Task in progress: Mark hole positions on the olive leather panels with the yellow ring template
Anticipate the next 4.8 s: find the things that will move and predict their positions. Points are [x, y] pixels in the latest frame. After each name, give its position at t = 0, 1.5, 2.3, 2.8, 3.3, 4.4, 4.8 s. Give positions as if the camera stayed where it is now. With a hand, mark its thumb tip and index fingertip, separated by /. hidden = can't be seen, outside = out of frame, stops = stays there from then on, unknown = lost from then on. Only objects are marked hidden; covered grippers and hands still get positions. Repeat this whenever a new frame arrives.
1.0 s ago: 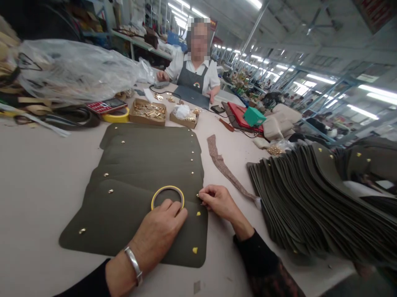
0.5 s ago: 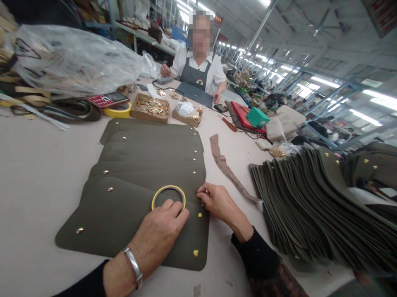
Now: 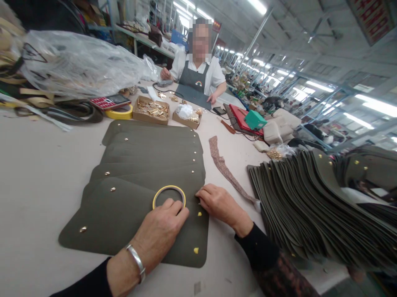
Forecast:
yellow tape roll: [169, 200] [177, 211] [173, 190] [172, 190] [171, 189] [176, 192] [176, 194]
left hand: [179, 219]/[182, 222] [190, 222]/[194, 208] [186, 203]/[187, 207] [181, 205]/[183, 209] [181, 206]/[183, 209] [186, 202]/[193, 182] [186, 204]/[191, 197]
right hand: [201, 198]/[198, 200] [199, 220]/[193, 224] [201, 182]/[200, 185] [199, 187]/[195, 190] [203, 188]/[200, 189] [197, 201]/[190, 196] [198, 202]/[192, 206]

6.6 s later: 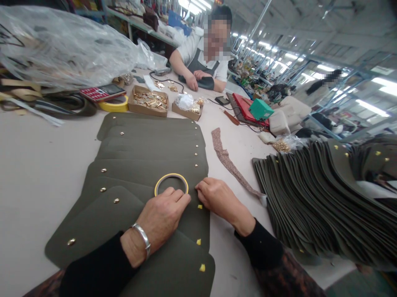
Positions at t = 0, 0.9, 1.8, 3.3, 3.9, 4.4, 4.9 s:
yellow tape roll: [171, 187] [176, 187] [180, 177] [168, 177] [177, 179] [175, 176] [174, 175]
left hand: [181, 204]/[184, 208] [188, 197]/[194, 178] [193, 190]/[193, 193] [182, 186]/[182, 190] [190, 189]/[196, 172] [190, 186]/[190, 189] [182, 191]/[186, 193]
right hand: [200, 189]/[198, 192] [200, 196]/[193, 192] [203, 176]/[202, 179] [202, 177]/[197, 181] [201, 188]/[193, 187] [199, 187]/[194, 188] [203, 174]/[202, 178]

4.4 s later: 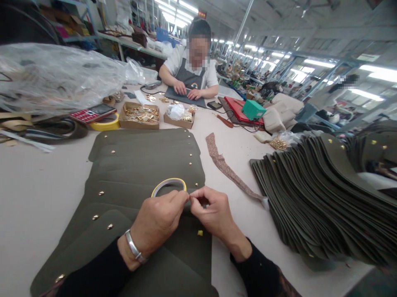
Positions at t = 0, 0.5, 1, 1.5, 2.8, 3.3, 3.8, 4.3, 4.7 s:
yellow tape roll: [169, 191] [169, 189] [169, 189] [162, 181] [170, 189] [168, 187] [167, 182] stops
left hand: [184, 200]/[186, 203] [179, 204]/[183, 206] [179, 204]/[183, 207] [175, 193]/[177, 193] [183, 196]/[185, 180] [182, 193]/[183, 192] [181, 192]/[182, 194] [177, 196]/[181, 196] [177, 196]/[181, 197]
right hand: [194, 199]/[190, 201] [199, 184]/[199, 187] [198, 184]/[197, 178] [199, 185]/[196, 186] [190, 195]/[183, 194] [193, 190]/[186, 194] [196, 174]/[195, 177] [194, 171]/[192, 175] [192, 172]/[190, 164]

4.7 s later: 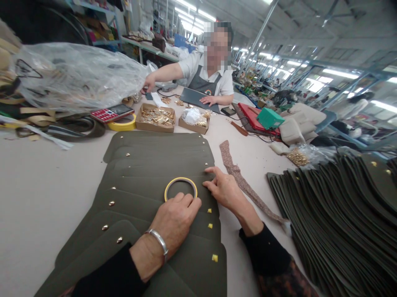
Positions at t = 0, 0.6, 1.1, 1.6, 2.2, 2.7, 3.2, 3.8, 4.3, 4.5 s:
yellow tape roll: [181, 191] [179, 190] [183, 190] [187, 196] [181, 197] [172, 181] stops
left hand: [190, 209]/[194, 210] [189, 206]/[193, 208] [192, 205]/[200, 205] [200, 209]/[206, 190] [195, 208]/[197, 213] [185, 193]/[187, 193] [189, 197]/[187, 198] stops
right hand: [207, 183]/[205, 174] [207, 183]/[204, 186] [217, 204]/[209, 204] [208, 207]/[200, 206] [208, 211]/[201, 215] [225, 184]/[222, 185] [223, 190]/[223, 194] [219, 198]/[216, 202] [224, 201]/[218, 203] [219, 200]/[213, 201]

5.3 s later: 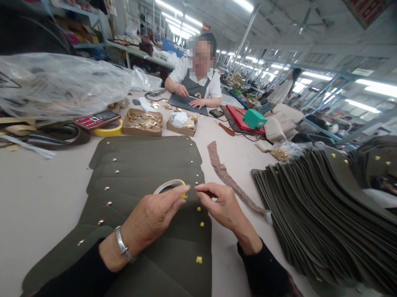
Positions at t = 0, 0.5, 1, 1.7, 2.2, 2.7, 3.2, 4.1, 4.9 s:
yellow tape roll: [169, 192] [170, 191] [167, 188] [165, 188] [165, 188] [164, 187] [166, 188] [169, 194] [166, 175]
left hand: [182, 201]/[188, 188] [183, 203]/[187, 187] [180, 205]/[182, 209] [174, 202]/[178, 205] [175, 202]/[179, 204] [173, 200]/[177, 202] [179, 199]/[185, 190] [184, 202]/[185, 203] [180, 185]/[180, 187]
right hand: [201, 195]/[194, 191] [191, 200]/[185, 203] [192, 197]/[189, 199] [199, 183]/[196, 187] [202, 181]/[200, 179] [197, 183]/[195, 185] [200, 194]/[197, 194] [196, 203]/[191, 209] [202, 179]/[201, 182]

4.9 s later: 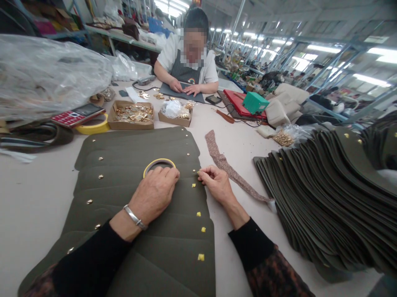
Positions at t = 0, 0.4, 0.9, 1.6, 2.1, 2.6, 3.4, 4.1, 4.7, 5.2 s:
yellow tape roll: [159, 171] [165, 178] [163, 185] [161, 212] [162, 201] [159, 195] [158, 195] [165, 194] [169, 185] [166, 181]
left hand: [175, 180]/[175, 183] [178, 190]/[180, 193] [171, 204]/[173, 204] [179, 233]/[182, 223] [173, 217]/[178, 209] [170, 213]/[175, 215] [172, 210]/[174, 212] [178, 202]/[186, 180] [183, 194]/[186, 181] [183, 194]/[184, 199]
right hand: [199, 173]/[199, 175] [199, 174]/[199, 176] [198, 184]/[198, 186] [198, 185]/[197, 186] [200, 196]/[202, 197] [199, 197]/[197, 201] [199, 198]/[198, 202] [199, 192]/[190, 192] [194, 189]/[189, 195] [192, 183]/[193, 186]

